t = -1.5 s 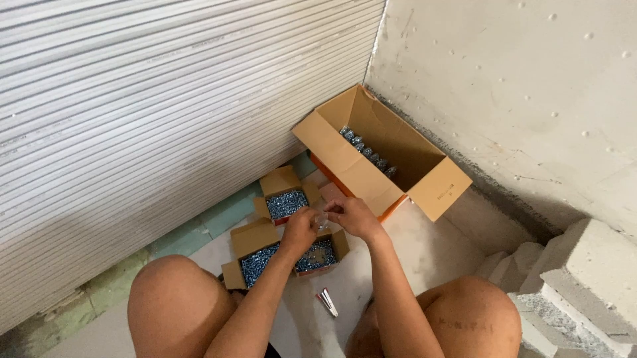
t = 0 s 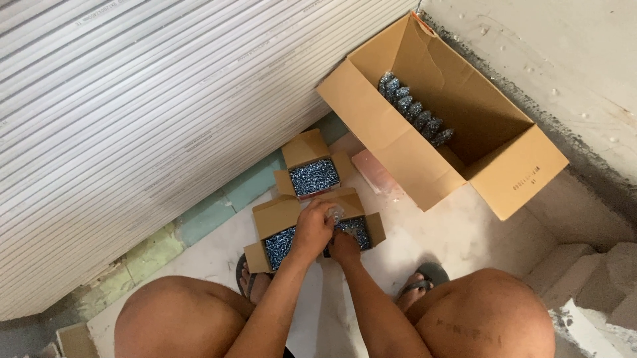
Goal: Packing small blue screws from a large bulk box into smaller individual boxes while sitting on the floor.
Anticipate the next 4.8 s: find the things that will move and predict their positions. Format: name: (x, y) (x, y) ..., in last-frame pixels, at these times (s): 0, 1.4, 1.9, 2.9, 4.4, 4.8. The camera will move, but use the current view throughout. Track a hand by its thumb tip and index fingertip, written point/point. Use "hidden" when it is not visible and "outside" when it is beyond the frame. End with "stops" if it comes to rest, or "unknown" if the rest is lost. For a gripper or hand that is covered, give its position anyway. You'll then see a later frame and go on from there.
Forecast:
small clear plastic bag: (335, 214) (338, 220) (333, 219) (340, 219) (341, 231) (343, 229)
left hand: (332, 217)/(336, 205) (334, 223)/(338, 207) (331, 223)/(335, 208) (333, 222)/(343, 209) (344, 232)/(345, 216) (340, 231)/(345, 217)
right hand: (330, 242)/(335, 239) (349, 208)/(346, 198) (352, 229)/(355, 231) (336, 253)/(336, 252) (343, 231)/(344, 225) (364, 215)/(368, 211)

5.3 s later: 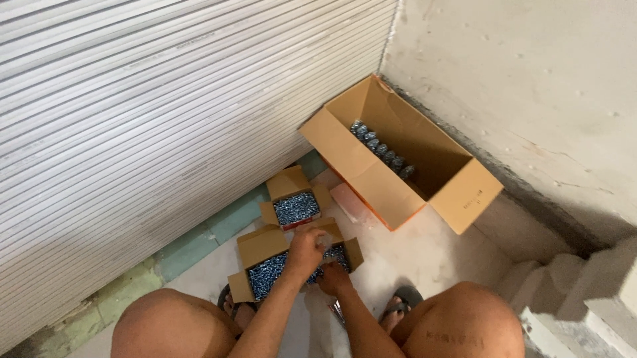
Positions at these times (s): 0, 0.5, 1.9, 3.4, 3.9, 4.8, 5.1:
right hand: (316, 278)/(322, 269) (313, 273)/(315, 278) (335, 235)/(338, 231) (307, 266)/(312, 268) (310, 258)/(313, 263) (343, 221)/(341, 211) (338, 226)/(339, 220)

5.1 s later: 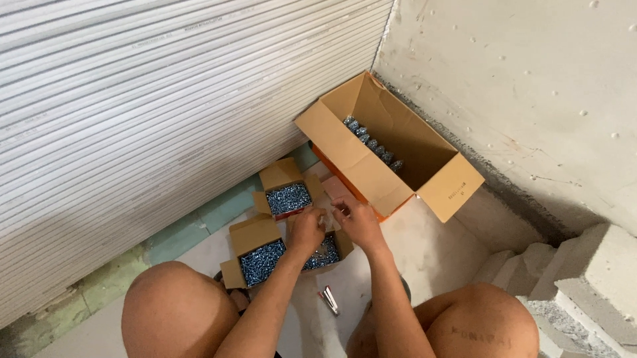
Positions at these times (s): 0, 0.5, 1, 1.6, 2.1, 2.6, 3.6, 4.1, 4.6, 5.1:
small clear plastic bag: (324, 222) (310, 225) (309, 227) (302, 231) (304, 232) (303, 233) (329, 212) (327, 200) (325, 198) (317, 205)
left hand: (323, 225)/(327, 214) (308, 229)/(312, 218) (305, 228)/(308, 218) (299, 230)/(302, 222) (302, 231)/(305, 223) (301, 231)/(304, 223) (323, 210)/(329, 203) (320, 203)/(326, 188) (321, 202)/(322, 194) (308, 204)/(320, 195)
right hand: (335, 210)/(335, 205) (327, 233)/(327, 232) (304, 264)/(307, 258) (303, 265)/(308, 260) (302, 261)/(307, 260) (303, 260)/(307, 261) (347, 196)/(349, 190) (339, 196)/(340, 191) (328, 185)/(331, 185) (341, 218)/(344, 217)

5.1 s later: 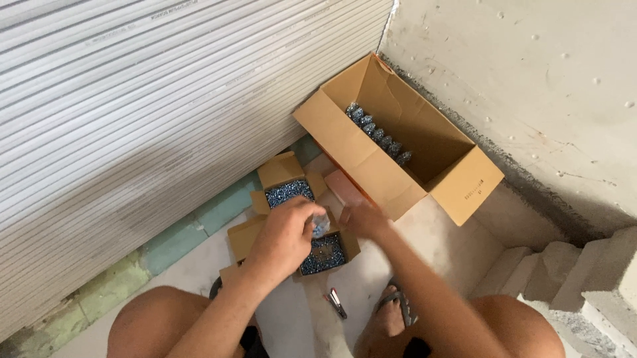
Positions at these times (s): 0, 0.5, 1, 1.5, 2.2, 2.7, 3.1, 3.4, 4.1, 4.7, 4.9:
small clear plastic bag: (320, 225) (318, 221) (317, 213) (332, 230) (343, 239) (339, 240) (339, 244) (341, 247) (342, 256) (341, 264) (338, 262)
left hand: (310, 224)/(323, 213) (298, 237)/(311, 231) (303, 221)/(315, 198) (323, 231)/(330, 216) (335, 235)/(338, 220) (331, 236)/(337, 226) (333, 238)/(338, 229) (336, 240)/(341, 233) (337, 246)/(342, 237) (331, 246)/(338, 242) (325, 247)/(333, 243)
right hand: (346, 224)/(349, 222) (315, 262)/(318, 256) (316, 260)/(313, 266) (325, 246)/(328, 245) (352, 230)/(345, 219) (351, 236)/(354, 235) (352, 243)/(356, 243) (351, 247)/(355, 247) (352, 252)/(349, 254) (342, 272)/(346, 262) (339, 261)/(342, 258)

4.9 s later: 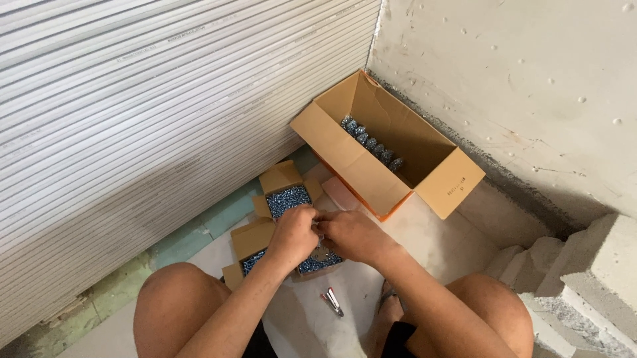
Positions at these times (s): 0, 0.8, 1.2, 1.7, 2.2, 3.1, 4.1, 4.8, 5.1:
small clear plastic bag: (322, 242) (316, 222) (317, 219) (323, 199) (312, 200) (324, 212) (317, 202) (317, 196) (318, 195)
left hand: (311, 228)/(319, 226) (308, 222)/(316, 213) (308, 217)/(317, 207) (317, 196)/(321, 186) (307, 201)/(310, 186) (318, 209)/(324, 199) (308, 210)/(312, 206) (307, 204)/(306, 187) (313, 208)/(317, 191)
right hand: (324, 240)/(326, 238) (338, 229)/(339, 225) (315, 254)/(319, 254) (312, 262)/(315, 268) (314, 261)/(313, 260) (338, 199)/(330, 188) (320, 192)/(320, 187) (310, 260)/(313, 258) (303, 261)/(307, 261)

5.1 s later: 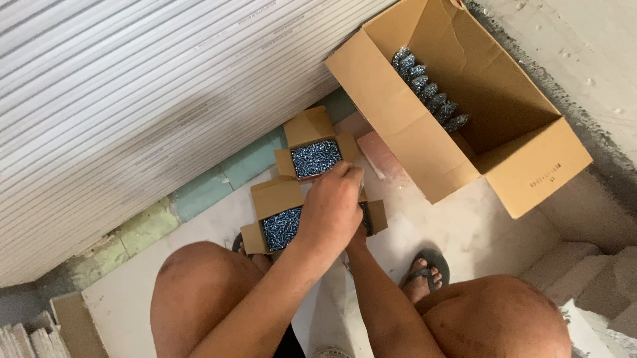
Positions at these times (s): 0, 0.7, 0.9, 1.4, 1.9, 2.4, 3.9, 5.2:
small clear plastic bag: (359, 183) (355, 190) (354, 202) (351, 215) (357, 222) (359, 209) (378, 188) (350, 191)
left hand: (350, 200)/(358, 176) (344, 194)/(355, 177) (346, 200)/(357, 189) (351, 217)/(362, 200) (355, 211)/(359, 204) (350, 213)/(354, 206) (370, 182)/(383, 174) (337, 200)/(350, 187)
right hand: (329, 227)/(334, 225) (338, 227)/(344, 227) (347, 222)/(354, 223) (386, 206)/(393, 191) (367, 210)/(362, 198) (367, 200)/(379, 197) (333, 205)/(336, 208) (340, 238)/(338, 231)

